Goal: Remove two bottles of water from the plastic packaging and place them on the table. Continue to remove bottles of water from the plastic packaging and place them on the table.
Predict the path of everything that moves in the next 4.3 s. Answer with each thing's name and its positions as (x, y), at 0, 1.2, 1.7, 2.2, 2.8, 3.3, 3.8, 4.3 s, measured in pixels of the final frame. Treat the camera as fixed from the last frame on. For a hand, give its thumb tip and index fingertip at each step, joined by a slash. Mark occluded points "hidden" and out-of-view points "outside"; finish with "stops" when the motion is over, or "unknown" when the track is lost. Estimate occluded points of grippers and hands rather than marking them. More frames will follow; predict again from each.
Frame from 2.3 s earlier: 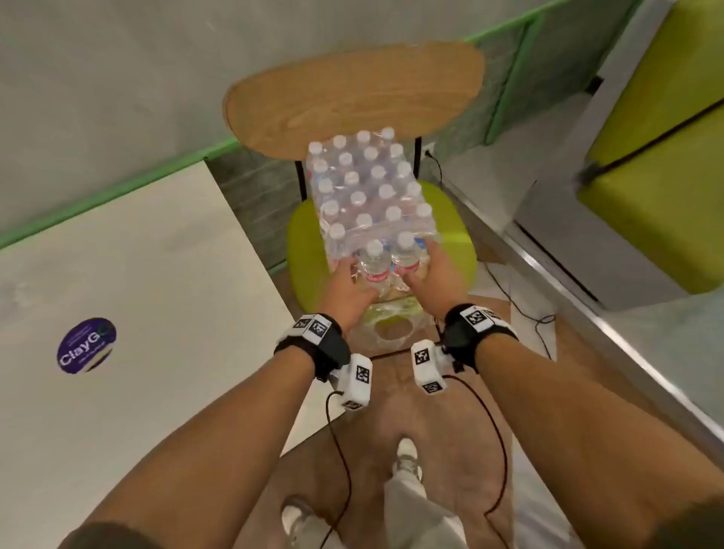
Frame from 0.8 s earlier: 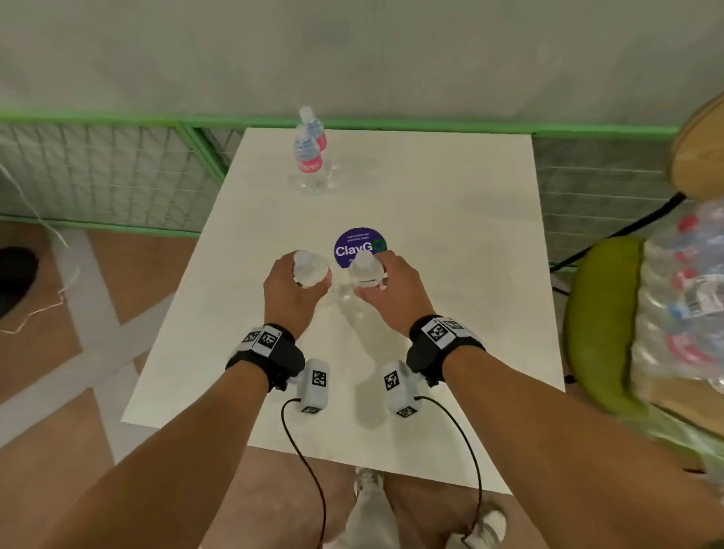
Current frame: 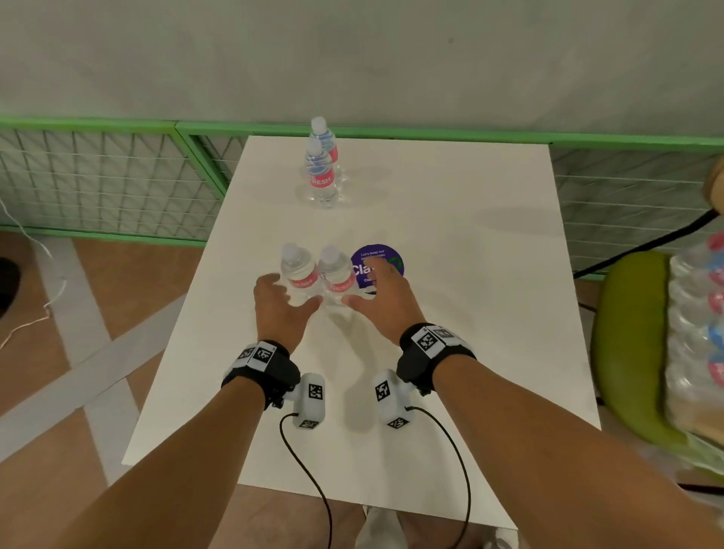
water bottle with white cap: hidden outside outside outside (348, 351) (284, 306) (291, 303) (291, 303)
water bottle with white cap: hidden outside outside outside (419, 347) (329, 307) stops
left hand: (319, 298)/(284, 279) outside outside outside (377, 362)/(343, 334) (307, 315)/(278, 292) (303, 325)/(264, 297) (704, 488)/(699, 487)
right hand: (344, 297)/(364, 266) outside outside outside (417, 370)/(426, 334) (322, 328)/(339, 291) (362, 327)/(379, 315) (711, 431)/(719, 451)

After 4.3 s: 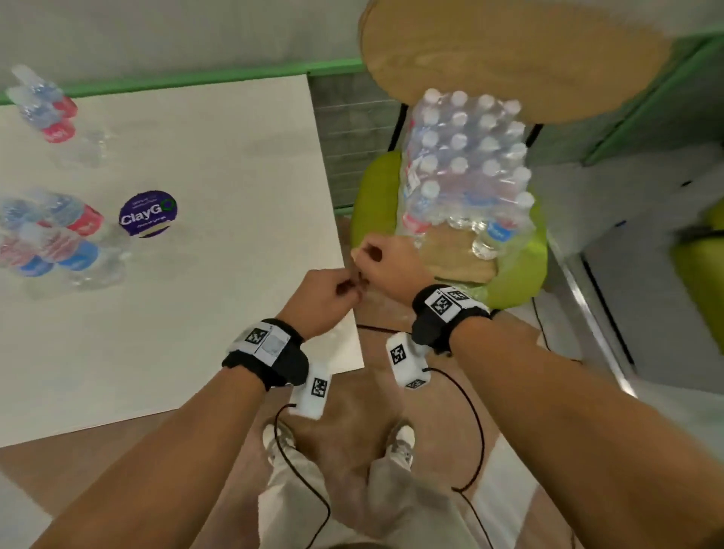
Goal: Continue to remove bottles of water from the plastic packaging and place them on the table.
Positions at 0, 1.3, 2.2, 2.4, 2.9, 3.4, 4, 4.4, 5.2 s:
water bottle with white cap: (421, 213) (438, 239) (87, 308) (35, 305) outside outside stops
water bottle with white cap: (505, 225) (483, 225) (174, 284) (115, 280) (61, 281) stops
water bottle with white cap: (456, 177) (456, 177) (456, 177) (456, 177) (456, 177) (456, 177) (456, 177) (453, 186) (446, 234)
water bottle with white cap: (486, 179) (486, 179) (486, 179) (486, 179) (486, 179) (486, 179) (486, 179) (485, 187) (465, 201)
left hand: (357, 291)/(361, 294) (449, 257)/(432, 233) (111, 304)/(81, 302) (60, 303)/(31, 302) (10, 288)/outside (116, 330)/(111, 336) (446, 273)/(443, 248) (463, 216)/(442, 222) (458, 246)/(443, 221)
right hand: (359, 252)/(367, 264) (468, 236)/(496, 253) (164, 305)/(182, 288) (103, 303)/(124, 290) (46, 306)/(79, 273) (101, 297)/(131, 290) (448, 249)/(449, 253) (473, 214)/(472, 225) (476, 236)/(459, 225)

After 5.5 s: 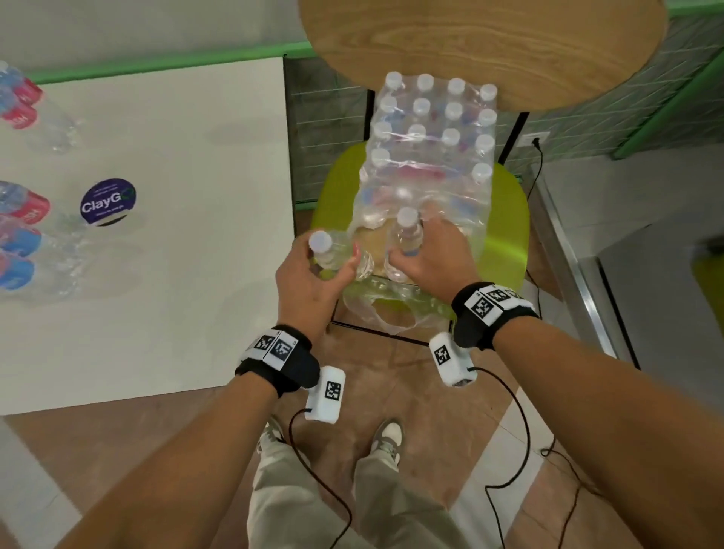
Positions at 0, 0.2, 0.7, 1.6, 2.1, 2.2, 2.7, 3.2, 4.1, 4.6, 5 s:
water bottle with white cap: (337, 254) (270, 268) (17, 299) outside stops
water bottle with white cap: (406, 240) (342, 261) (105, 273) (39, 253) stops
water bottle with white cap: (374, 177) (374, 177) (374, 177) (374, 177) (374, 177) (374, 177) (374, 177) (396, 197) (191, 276) outside outside
water bottle with white cap: (476, 192) (476, 192) (476, 192) (476, 192) (476, 192) (476, 192) (476, 192) (462, 196) (268, 269) (74, 292) (18, 288)
left hand: (358, 256)/(331, 236) (282, 267)/(255, 248) (43, 291)/(13, 288) outside (303, 288)/(310, 288) (356, 280)/(366, 270) (387, 229)/(381, 235) (402, 225)/(384, 239) (219, 284)/(185, 272) (34, 321)/outside outside
right hand: (391, 247)/(409, 242) (330, 267)/(350, 245) (95, 292)/(107, 262) (15, 262)/(49, 234) (305, 238)/(317, 260) (363, 243)/(368, 263) (460, 231)/(448, 239) (452, 226)/(456, 226) (260, 292)/(276, 274) (68, 311)/(92, 292) (11, 310)/(39, 279)

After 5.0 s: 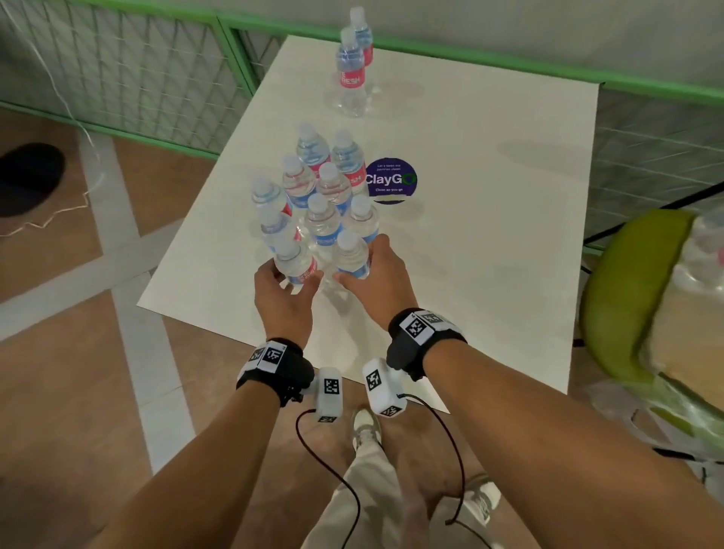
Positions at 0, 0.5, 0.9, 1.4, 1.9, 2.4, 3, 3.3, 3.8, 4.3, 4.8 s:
water bottle with white cap: outside outside outside outside outside outside (634, 367) (446, 320) (318, 289) (321, 282) (321, 282)
water bottle with white cap: outside outside outside outside outside outside (723, 385) (538, 318) (398, 259) (385, 252) (385, 252)
left hand: (317, 273)/(285, 262) (398, 329)/(382, 334) (697, 406)/(694, 410) outside outside outside (682, 385)/(648, 345) (484, 327)/(450, 302) (344, 295)/(308, 278) (356, 288)/(301, 267) (680, 374)/(677, 379)
right hand: (337, 274)/(363, 252) (437, 293)/(451, 304) outside outside outside outside outside (537, 332)/(549, 304) (391, 276)/(404, 242) (382, 266)/(410, 225) (693, 327)/(706, 359)

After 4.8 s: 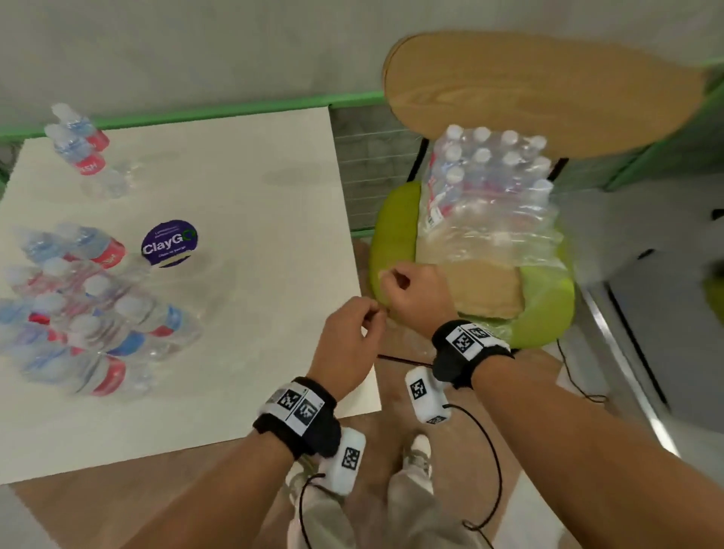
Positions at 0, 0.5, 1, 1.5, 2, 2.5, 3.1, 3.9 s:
water bottle with white cap: (448, 192) (448, 192) (456, 198) (462, 237) (411, 307) (161, 391) (138, 367) (143, 361)
water bottle with white cap: (534, 201) (534, 201) (527, 206) (518, 210) (461, 283) (240, 334) (180, 329) (185, 326)
left hand: (381, 313)/(384, 317) (459, 285)/(451, 274) (445, 257)/(438, 244) (453, 279)/(454, 269) (427, 320)/(401, 297) (194, 388)/(155, 380) (163, 371)/(129, 364) (411, 339)/(415, 333)
right hand: (386, 273)/(401, 292) (501, 268)/(497, 264) (506, 266)/(499, 258) (534, 287)/(517, 269) (449, 282)/(464, 285) (226, 354)/(246, 332) (164, 351)/(179, 327) (436, 289)/(444, 309)

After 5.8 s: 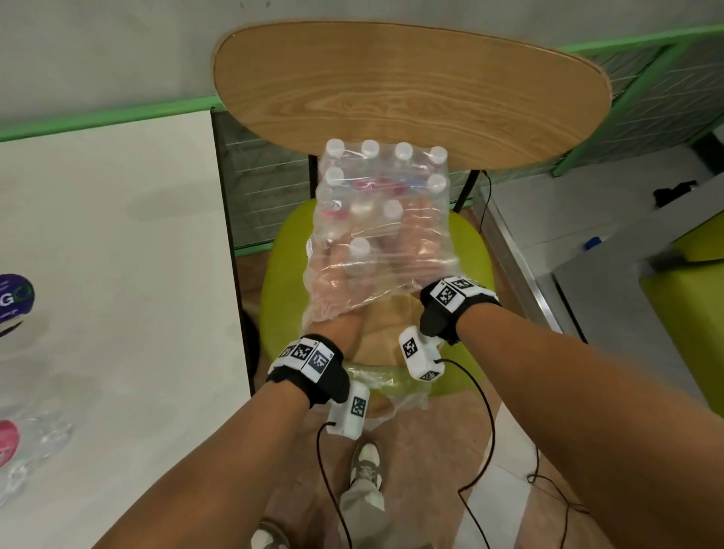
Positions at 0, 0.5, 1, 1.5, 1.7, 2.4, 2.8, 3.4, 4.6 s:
water bottle with white cap: (355, 266) (333, 359) (0, 533) outside outside outside stops
water bottle with white cap: (391, 228) (385, 324) (118, 424) (28, 380) (27, 380) (41, 389) stops
water bottle with white cap: (333, 197) (333, 197) (333, 197) (333, 197) (333, 197) (333, 197) (333, 197) (337, 198) (325, 357)
water bottle with white cap: (433, 200) (433, 200) (433, 200) (433, 200) (433, 200) (433, 200) (433, 200) (431, 201) (381, 313)
left hand: (349, 321)/(352, 313) (351, 377)/(329, 336) (23, 538)/outside outside outside (254, 455)/(257, 456) (373, 321)/(373, 331) (356, 291)/(341, 268) (349, 374)/(336, 354)
right hand: (425, 324)/(418, 289) (362, 334)/(384, 340) (84, 457)/(107, 414) outside/(16, 367) outside/(24, 358) (290, 380)/(294, 377) (409, 294)/(407, 291) (432, 313)/(427, 298) (363, 331)/(372, 351)

